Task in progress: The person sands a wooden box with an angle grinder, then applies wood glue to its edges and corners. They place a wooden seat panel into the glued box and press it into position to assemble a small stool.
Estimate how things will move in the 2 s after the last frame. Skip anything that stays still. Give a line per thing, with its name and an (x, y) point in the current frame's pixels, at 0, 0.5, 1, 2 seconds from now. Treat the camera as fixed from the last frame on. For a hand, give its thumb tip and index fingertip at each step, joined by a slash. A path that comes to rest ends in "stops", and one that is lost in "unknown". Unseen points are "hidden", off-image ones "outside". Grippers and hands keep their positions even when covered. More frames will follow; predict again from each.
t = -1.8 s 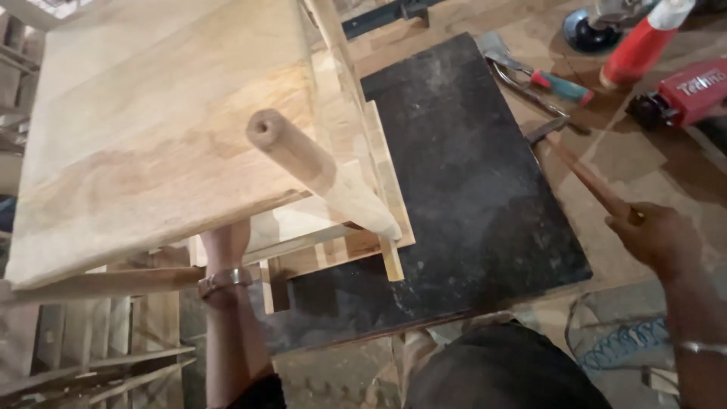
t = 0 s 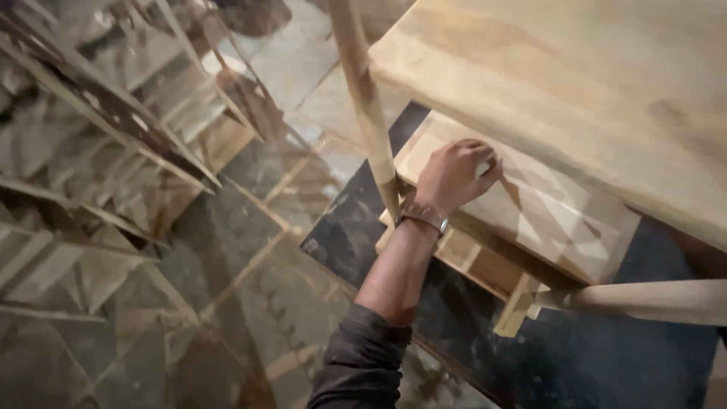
left hand: (499, 161)/(491, 163) (492, 166)/(485, 166) (491, 165)/(482, 170) (452, 131)/(452, 114)

